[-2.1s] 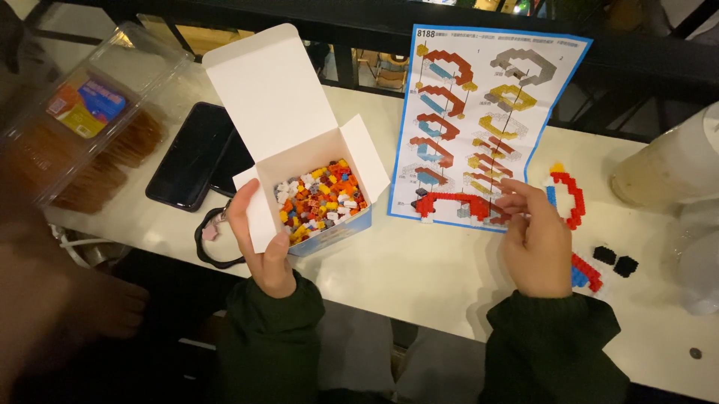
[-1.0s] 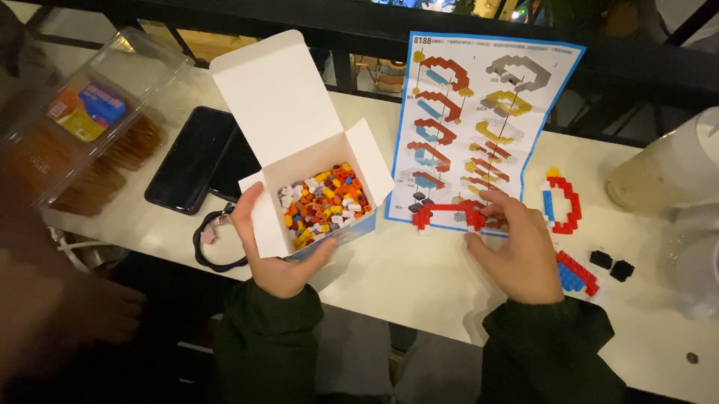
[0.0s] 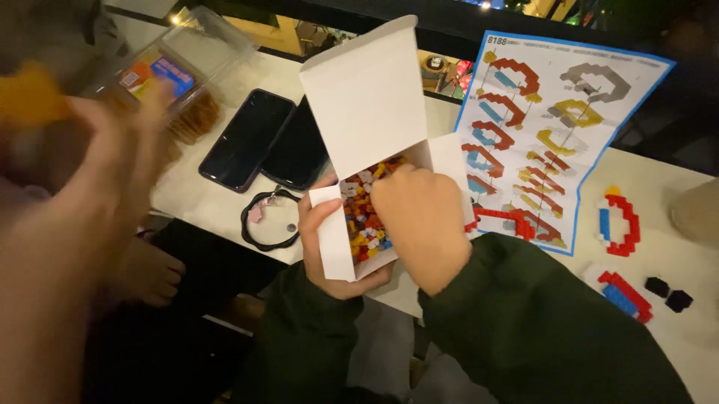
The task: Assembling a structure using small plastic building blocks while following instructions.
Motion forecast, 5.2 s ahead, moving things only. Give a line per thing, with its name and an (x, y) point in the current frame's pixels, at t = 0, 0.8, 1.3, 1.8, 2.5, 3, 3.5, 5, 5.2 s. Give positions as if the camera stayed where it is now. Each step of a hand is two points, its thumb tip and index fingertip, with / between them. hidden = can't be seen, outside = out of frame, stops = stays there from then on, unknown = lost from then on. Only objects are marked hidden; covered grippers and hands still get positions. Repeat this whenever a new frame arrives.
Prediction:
right hand: (407, 201)/(399, 209) (398, 205)/(403, 199) (442, 214)/(442, 203) (397, 192)/(394, 206) (390, 186)/(387, 204) (406, 203)/(400, 199) (478, 194)/(464, 175) (542, 187)/(543, 171) (489, 195)/(480, 183)

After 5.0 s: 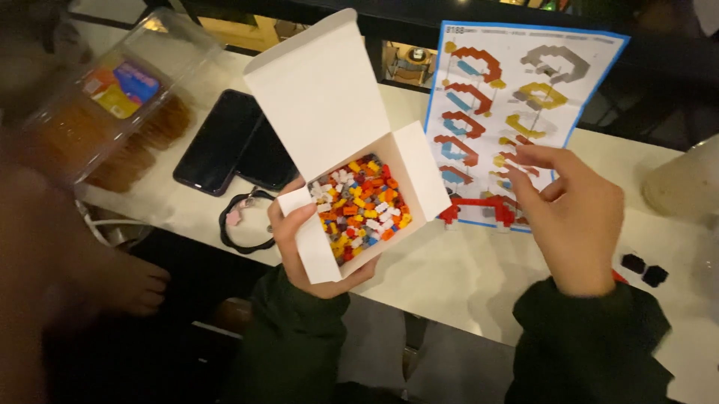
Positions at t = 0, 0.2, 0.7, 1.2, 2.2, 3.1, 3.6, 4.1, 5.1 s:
open cardboard box of mini blocks: (358, 206) (359, 208) (364, 210) (357, 206) (339, 166) stops
tiny yellow block: hidden hidden hidden hidden (542, 173) (417, 130) hidden hidden hidden
left hand: (375, 250)/(311, 210) (379, 253)/(312, 216) (380, 263)/(323, 220) (376, 252)/(326, 211) (445, 289)/(451, 271) (359, 183)/(363, 181) outside (77, 205)/(76, 222) (479, 192)/(483, 174)
right hand: (514, 176)/(515, 160) (458, 188)/(449, 176) (373, 205)/(367, 204) (364, 200)/(365, 187) (546, 173)/(534, 175) (423, 137)/(427, 123) (361, 173)/(359, 172) (351, 163)/(355, 173) (499, 190)/(486, 187)

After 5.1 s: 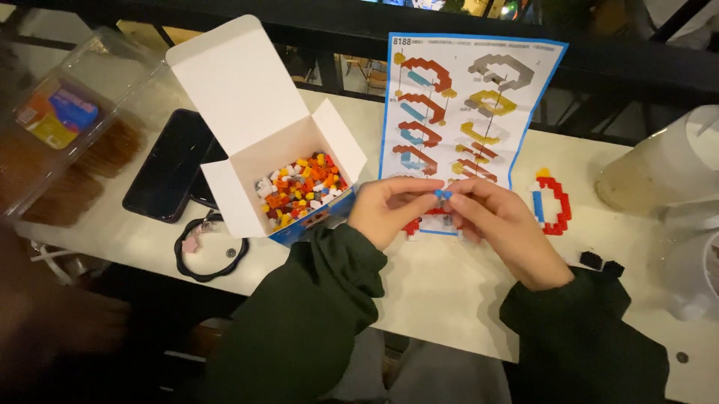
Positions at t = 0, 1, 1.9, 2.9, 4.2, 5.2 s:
small blue block: (443, 195) (442, 199) (441, 200) (446, 209) (436, 222) (441, 221)
left hand: (438, 200)/(441, 182) (437, 203)/(440, 185) (436, 204)/(441, 186) (439, 218)/(448, 196) (439, 226)/(433, 218) (435, 221)/(433, 218)
right hand: (457, 197)/(445, 195) (453, 201)/(444, 195) (449, 201)/(444, 198) (447, 220)/(445, 210) (469, 232)/(464, 213) (466, 229)/(463, 211)

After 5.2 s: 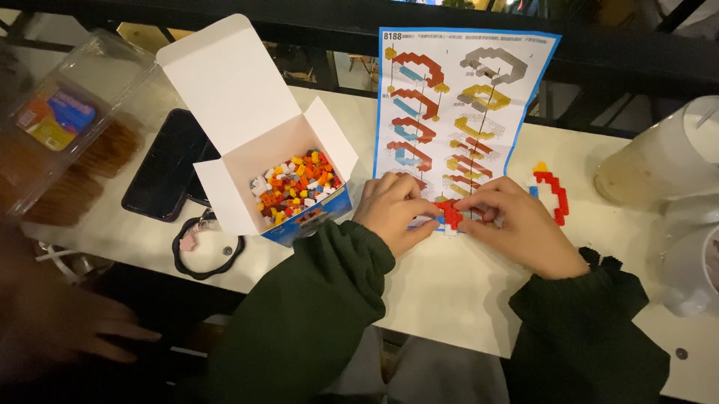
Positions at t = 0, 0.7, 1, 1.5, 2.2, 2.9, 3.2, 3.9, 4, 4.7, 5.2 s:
left hand: (433, 220)/(431, 216) (435, 219)/(433, 216) (434, 221)/(433, 217) (436, 220)/(434, 216) (436, 219)/(434, 215) (438, 218)/(434, 215) (438, 219)/(434, 216) (436, 219)/(436, 213) (436, 218)/(436, 212) (443, 221)/(436, 221) (448, 213)/(437, 223)
right hand: (464, 228)/(461, 210) (464, 227)/(462, 209) (465, 228)/(461, 210) (463, 227)/(461, 209) (467, 228)/(463, 209) (464, 226)/(461, 209) (455, 221)/(458, 208) (449, 223)/(457, 213) (449, 223)/(456, 212) (459, 224)/(464, 216) (457, 224)/(460, 216)

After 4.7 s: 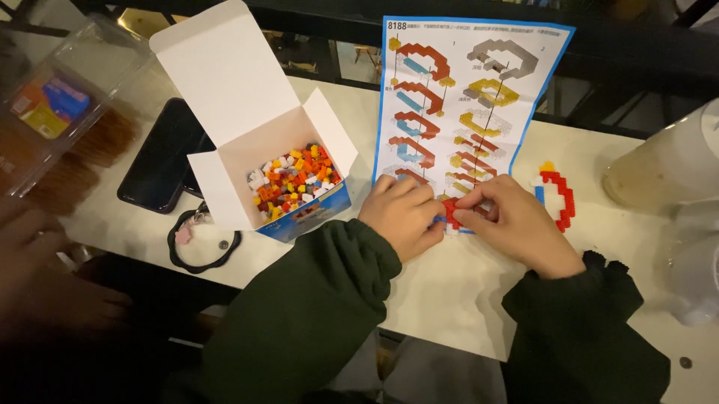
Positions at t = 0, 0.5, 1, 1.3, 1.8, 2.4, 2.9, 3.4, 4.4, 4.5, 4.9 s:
red arch-shaped block assembly with white tips: (447, 208) (436, 207) (426, 206) (424, 207) (430, 206) (435, 209) (434, 209) (435, 207) (451, 210) (451, 208) (445, 199)
left hand: (443, 215)/(435, 215) (448, 208)/(436, 217) (440, 226)/(440, 234) (447, 247)/(445, 235) (437, 240)/(444, 223) (437, 250)/(447, 222) (438, 248)/(444, 226) (401, 240)/(403, 225) (443, 221)/(442, 216) (444, 217)/(443, 215) (445, 215)/(443, 208)

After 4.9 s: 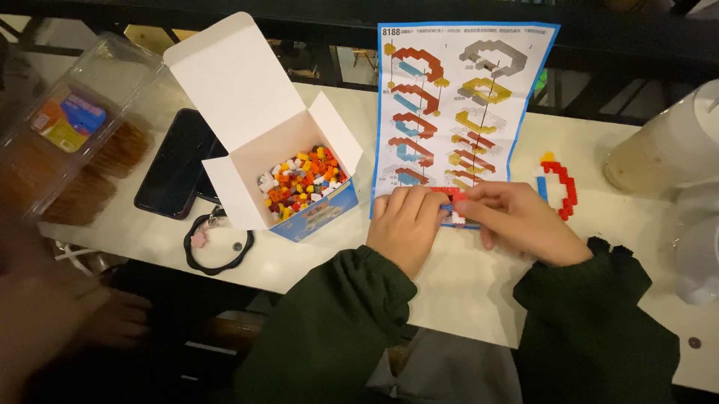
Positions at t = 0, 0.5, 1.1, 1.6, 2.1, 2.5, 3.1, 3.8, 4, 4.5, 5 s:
open cardboard box of mini blocks: (292, 175) (292, 175) (292, 175) (292, 175) (292, 175) (292, 175) (292, 175) (292, 175) (292, 175) (292, 175) (322, 192)
red arch-shaped block assembly with white tips: (445, 192) (444, 192) (433, 184) (435, 187) (439, 194) (437, 194) (436, 193) (438, 200) (431, 199) (423, 194) (416, 189)
left hand: (446, 208)/(443, 201) (446, 207)/(444, 199) (441, 201)/(442, 196) (440, 204)/(437, 202) (443, 211)/(440, 206) (443, 212)/(441, 207) (441, 212)/(440, 206) (435, 218)/(440, 212) (441, 229)/(445, 210) (250, 288)/(253, 283) (61, 328)/(74, 337)
right hand: (466, 206)/(459, 204) (459, 210)/(452, 214) (463, 209)/(450, 208) (465, 213)/(453, 212) (468, 218)/(454, 208) (466, 218)/(452, 210) (464, 219)/(452, 211) (476, 197)/(476, 195) (472, 183)/(478, 188) (286, 159)/(283, 166) (317, 198)/(302, 194)

